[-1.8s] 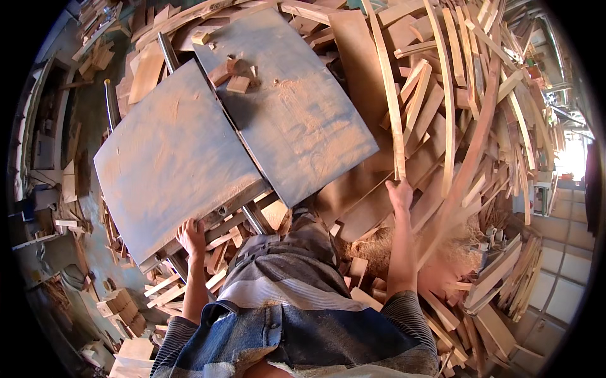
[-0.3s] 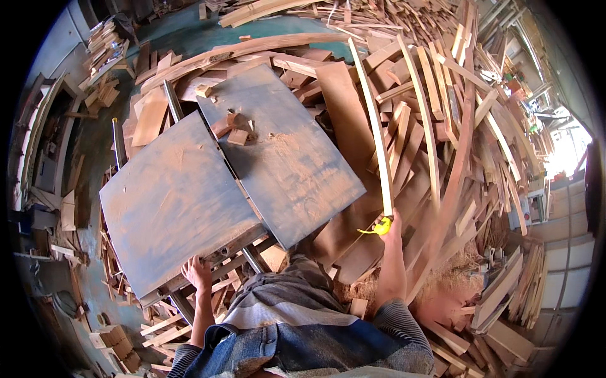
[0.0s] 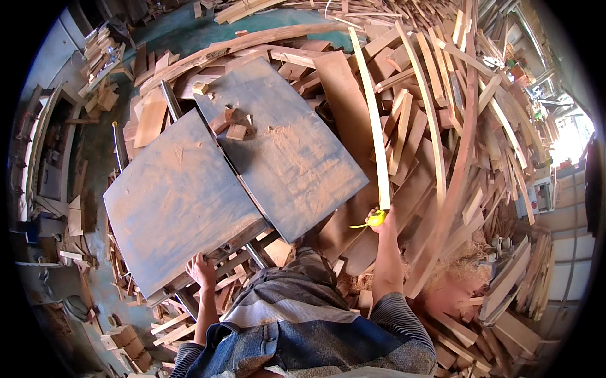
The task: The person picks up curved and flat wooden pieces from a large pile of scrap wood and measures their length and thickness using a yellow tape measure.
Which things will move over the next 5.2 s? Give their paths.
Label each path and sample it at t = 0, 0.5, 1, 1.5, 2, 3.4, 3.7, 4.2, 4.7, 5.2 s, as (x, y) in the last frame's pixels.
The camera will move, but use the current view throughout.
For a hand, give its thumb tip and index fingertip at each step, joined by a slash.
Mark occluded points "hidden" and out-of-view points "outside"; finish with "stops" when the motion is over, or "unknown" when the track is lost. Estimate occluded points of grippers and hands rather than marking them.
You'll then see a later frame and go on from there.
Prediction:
yellow tape measure: (376, 218) (369, 232) (349, 265) (427, 251) (423, 284) (360, 246) (349, 244) (375, 204) (368, 196) (349, 203)
long reddish wooden plank: (466, 151) (466, 151) (466, 151) (466, 151) (465, 158) (429, 151) (407, 151) (353, 182) (313, 199) (288, 209)
left hand: (208, 260)/(201, 254) (208, 259)/(201, 256) (210, 260)/(203, 253) (210, 258)/(202, 251) (209, 257)/(202, 251) (380, 203)/(378, 199) (332, 213)/(331, 203) (199, 296)/(200, 271) (150, 303)/(143, 285) (121, 297)/(114, 287)
right hand: (392, 205)/(378, 208) (375, 218)/(371, 222) (351, 252)/(348, 255) (434, 231)/(438, 229) (418, 269)/(421, 268) (355, 215)/(356, 208) (337, 218)/(337, 217) (392, 177)/(376, 179) (370, 167)/(366, 171) (352, 177)/(349, 179)

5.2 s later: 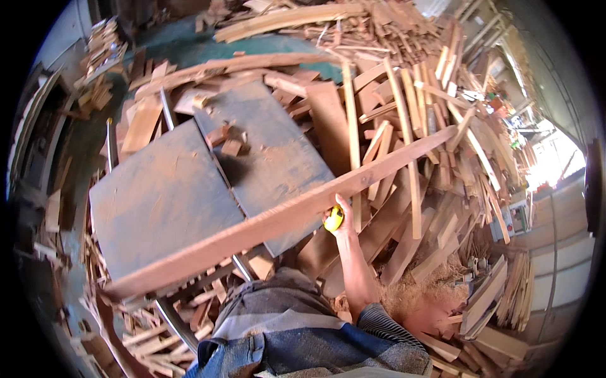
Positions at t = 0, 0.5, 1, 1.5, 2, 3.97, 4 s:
yellow tape measure: (333, 219) (263, 254) (319, 250) (326, 227) (316, 225) hidden hidden
long reddish wooden plank: (284, 215) (217, 236) (193, 249) (228, 241) (223, 227) (191, 244) (192, 244)
left hand: (99, 297)/(93, 285) (183, 259)/(191, 248) (166, 253)/(170, 254) (164, 260)/(166, 262) (157, 274)/(155, 278) (196, 254)/(177, 240) (196, 254)/(177, 240)
right hand: (337, 195)/(334, 197) (252, 232)/(246, 234) (312, 225)/(305, 229) (322, 205)/(321, 208) (302, 210)/(310, 215) (314, 270)/(314, 275) (315, 271)/(314, 276)

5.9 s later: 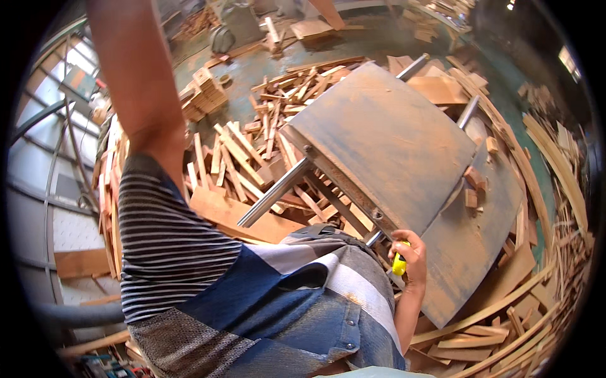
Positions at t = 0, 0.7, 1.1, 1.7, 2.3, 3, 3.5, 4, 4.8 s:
yellow tape measure: (401, 262) (442, 269) (450, 304) (427, 310) (433, 301) (437, 310) (401, 287) (381, 274) (396, 272)
long reddish wooden plank: (327, 11) (387, 42) (436, 223) (412, 225) (383, 178) (355, 177) (350, 166) (340, 162) (340, 162)
right hand: (398, 244)/(394, 236) (464, 250)/(456, 241) (476, 301)/(469, 294) (450, 300)/(443, 302) (450, 284)/(445, 294) (450, 293)/(445, 299) (417, 264)/(409, 262) (391, 240)/(388, 238) (395, 254)/(394, 257)

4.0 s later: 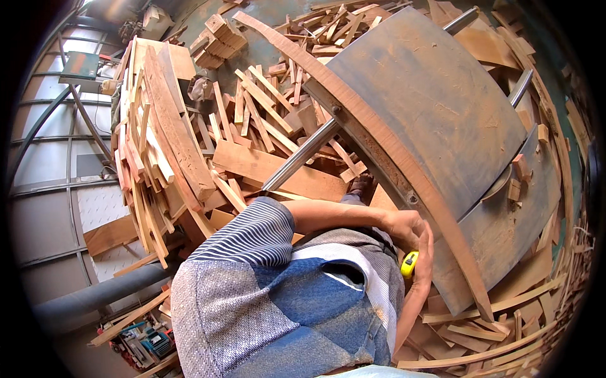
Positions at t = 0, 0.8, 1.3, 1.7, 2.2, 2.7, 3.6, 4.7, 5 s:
yellow tape measure: (410, 264) (425, 260) (419, 245) (418, 263) (448, 273) (450, 263) (450, 263) (450, 262) (432, 264)
long reddish wooden plank: (398, 158) (398, 158) (398, 158) (398, 158) (398, 158) (431, 187) (427, 181) (423, 179) (426, 188)
left hand: (420, 247)/(418, 246) (354, 104)/(359, 107) (326, 77)/(331, 81) (303, 66)/(303, 64) (328, 79)/(328, 80) (333, 79)/(329, 80) (336, 81)/(332, 82) (333, 80)/(330, 81) (322, 77)/(319, 76)
right hand: (428, 232)/(424, 222) (428, 240)/(427, 243) (421, 224)/(421, 225) (424, 243)/(425, 244) (460, 258)/(459, 261) (462, 249)/(462, 252) (461, 249)/(462, 253) (461, 249)/(462, 252) (437, 245)/(437, 246)

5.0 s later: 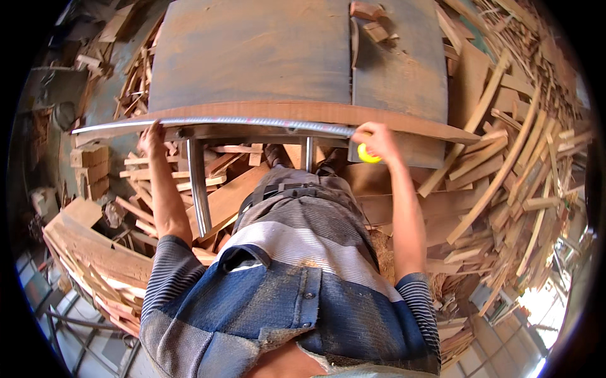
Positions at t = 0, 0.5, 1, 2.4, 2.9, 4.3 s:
yellow tape measure: (368, 153) (320, 170) (360, 145) (375, 132) (376, 130) (404, 133)
long reddish wooden plank: (284, 112) (284, 112) (284, 112) (257, 108) (266, 110) (277, 111)
left hand: (156, 121)/(154, 122) (124, 135)/(129, 134) (149, 125)/(151, 122) (178, 118)/(182, 124) (231, 107)/(222, 111) (231, 106)/(221, 107)
right hand: (355, 137)/(357, 137) (301, 157)/(301, 155) (346, 125)/(349, 128) (367, 111)/(372, 113) (369, 112)/(374, 114) (399, 116)/(403, 119)

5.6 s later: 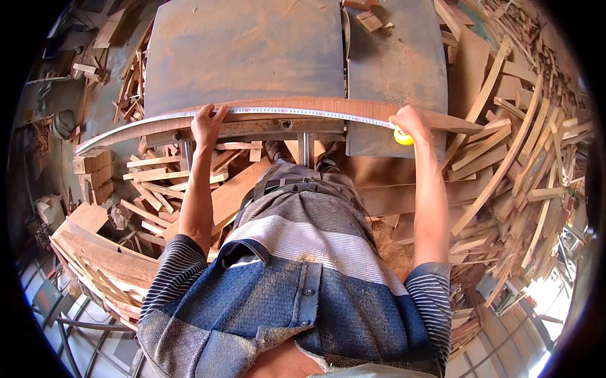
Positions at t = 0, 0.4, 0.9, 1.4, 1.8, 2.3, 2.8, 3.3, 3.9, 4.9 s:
yellow tape measure: (403, 135) (370, 184) (342, 179) (396, 219) (370, 216) (399, 172) (425, 150) hidden hidden hidden
long reddish wooden plank: (279, 107) (279, 107) (279, 107) (279, 107) (287, 107) (288, 107) (280, 114) (278, 119) (284, 110) (281, 61)
grey metal sliding saw table: (246, 52) (246, 52) (246, 52) (246, 52) (246, 52) (246, 52) (246, 52) (246, 52) (249, 53) (246, 13)
left hand: (227, 108)/(215, 109) (185, 127)/(180, 133) (174, 130)/(186, 132) (263, 114)/(247, 101) (307, 118)/(299, 91) (302, 121)/(298, 95) (262, 128)/(258, 104) (272, 131)/(264, 102) (268, 121)/(262, 94) (269, 71)/(262, 48)
right hand: (393, 123)/(398, 127) (352, 170)/(354, 172) (321, 167)/(322, 167) (383, 203)/(379, 200) (366, 199)/(361, 196) (401, 150)/(407, 143) (421, 133)/(428, 110) (420, 133)/(423, 112) (417, 126)/(423, 105) (417, 81)/(421, 62)

